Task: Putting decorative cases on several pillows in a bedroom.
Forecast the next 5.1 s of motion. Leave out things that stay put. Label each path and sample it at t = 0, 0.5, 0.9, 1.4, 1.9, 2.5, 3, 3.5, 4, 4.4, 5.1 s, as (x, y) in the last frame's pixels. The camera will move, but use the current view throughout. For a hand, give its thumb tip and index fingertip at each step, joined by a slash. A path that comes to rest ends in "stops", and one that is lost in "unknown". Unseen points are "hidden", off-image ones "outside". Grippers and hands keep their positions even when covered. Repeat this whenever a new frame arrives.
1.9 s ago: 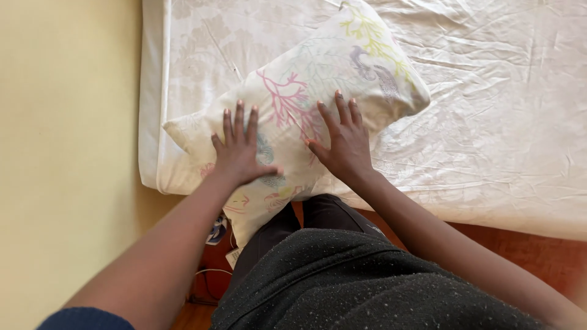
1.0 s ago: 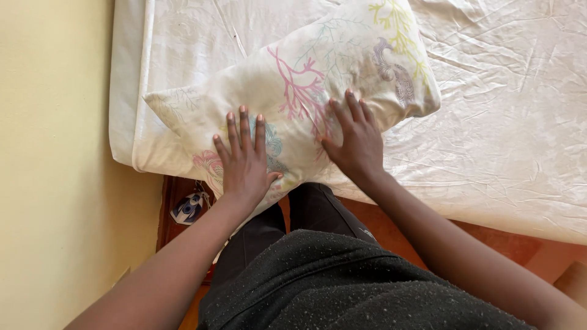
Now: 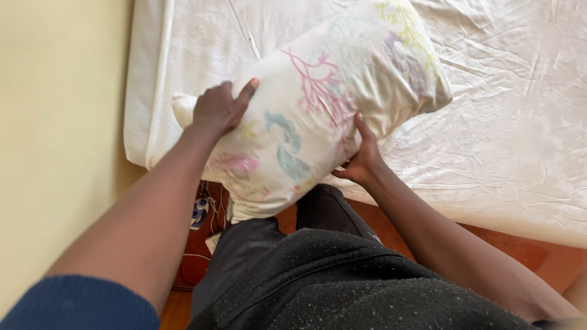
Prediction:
white pillow with coral print: (312, 105) (217, 63) (140, 48) (131, 54) (147, 53) (130, 61) (123, 47) (123, 47) hidden hidden hidden
left hand: (257, 82)/(228, 94) (99, 105)/(82, 112) (59, 134)/(20, 135) (103, 170)/(5, 153) (96, 186)/(31, 191) (37, 187)/outside (136, 217)/(119, 180) (367, 229)/(375, 209) outside outside outside
right hand: (359, 113)/(339, 131) (275, 74)/(242, 82) (154, 84)/(173, 83) (152, 97)/(197, 104) (140, 92)/(175, 88) (185, 134)/(194, 133) (234, 162)/(238, 147) (465, 311)/(434, 265) outside outside outside

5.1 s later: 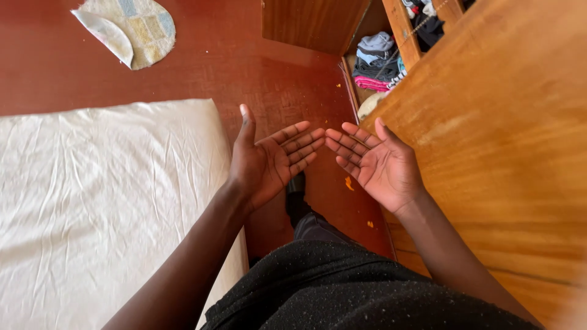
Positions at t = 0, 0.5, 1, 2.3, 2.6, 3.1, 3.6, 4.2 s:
left hand: (238, 109)/(307, 126) outside outside outside outside outside outside outside
right hand: (383, 118)/(343, 125) outside outside outside outside outside outside outside

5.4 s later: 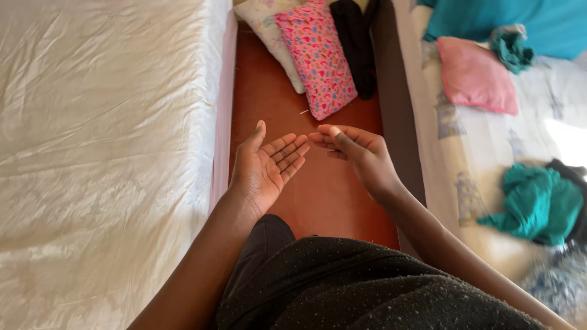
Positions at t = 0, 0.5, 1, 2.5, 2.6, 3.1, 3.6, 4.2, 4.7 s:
pink pillow with cartoon print: (316, 57) (316, 57) (316, 57) (316, 57) (316, 57) (321, 49) (335, 6) (362, 82) (359, 117)
left hand: (256, 121)/(293, 137) outside/(275, 19) outside outside outside outside outside outside (423, 0)/(411, 12)
right hand: (339, 132)/(322, 127) (320, 5)/(310, 12) outside outside outside outside outside outside (413, 20)/(403, 15)

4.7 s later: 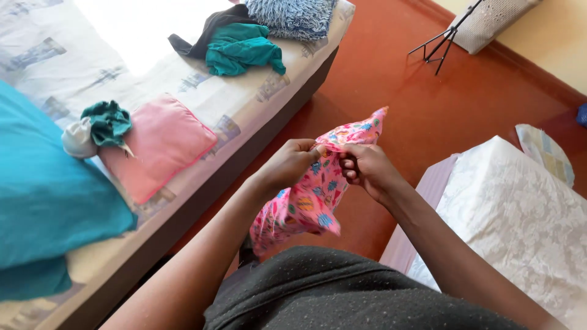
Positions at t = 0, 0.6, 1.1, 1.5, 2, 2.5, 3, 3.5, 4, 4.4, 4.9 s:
pink pillow with cartoon print: (312, 183) (359, 136) (378, 100) (392, 88) (440, 55) (488, 50) (533, 53) outside outside outside outside
left hand: (326, 147)/(328, 158) (363, 63)/(346, 92) (381, 2)/(373, 41) (419, 8)/(414, 35) outside outside outside outside outside outside outside
right hand: (344, 144)/(347, 156) (392, 65)/(389, 76) (410, 14)/(405, 31) outside outside (553, 17)/(548, 14) outside outside outside outside outside

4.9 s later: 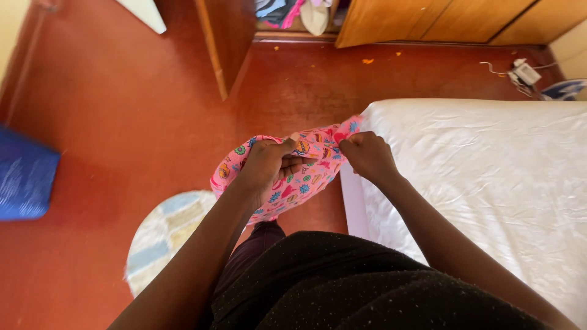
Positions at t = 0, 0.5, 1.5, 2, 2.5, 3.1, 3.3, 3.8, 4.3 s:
pink pillow with cartoon print: (289, 172) (330, 40) outside outside outside outside outside outside outside
left hand: (294, 137)/(303, 151) outside/(341, 17) outside outside outside outside outside outside outside
right hand: (341, 140)/(351, 161) (374, 35)/(373, 56) outside outside outside outside outside outside outside

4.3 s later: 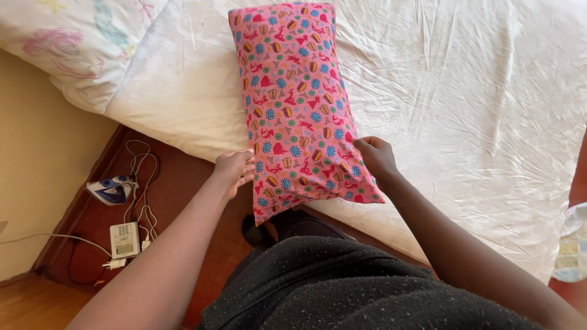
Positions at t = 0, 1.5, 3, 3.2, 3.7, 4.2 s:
pink pillow with cartoon print: (295, 110) (250, 80) (173, 49) (190, 46) (180, 34) (153, 47)
left hand: (252, 150)/(253, 154) (253, 107)/(240, 96) (182, 97)/(162, 97) (182, 97)/(166, 102) (185, 98)/(166, 103) (174, 89)/(153, 86)
right hand: (354, 141)/(355, 146) (309, 93)/(318, 103) (256, 56)/(260, 71) (249, 26)/(255, 44) (224, 21)/(222, 42) (238, 37)/(248, 44)

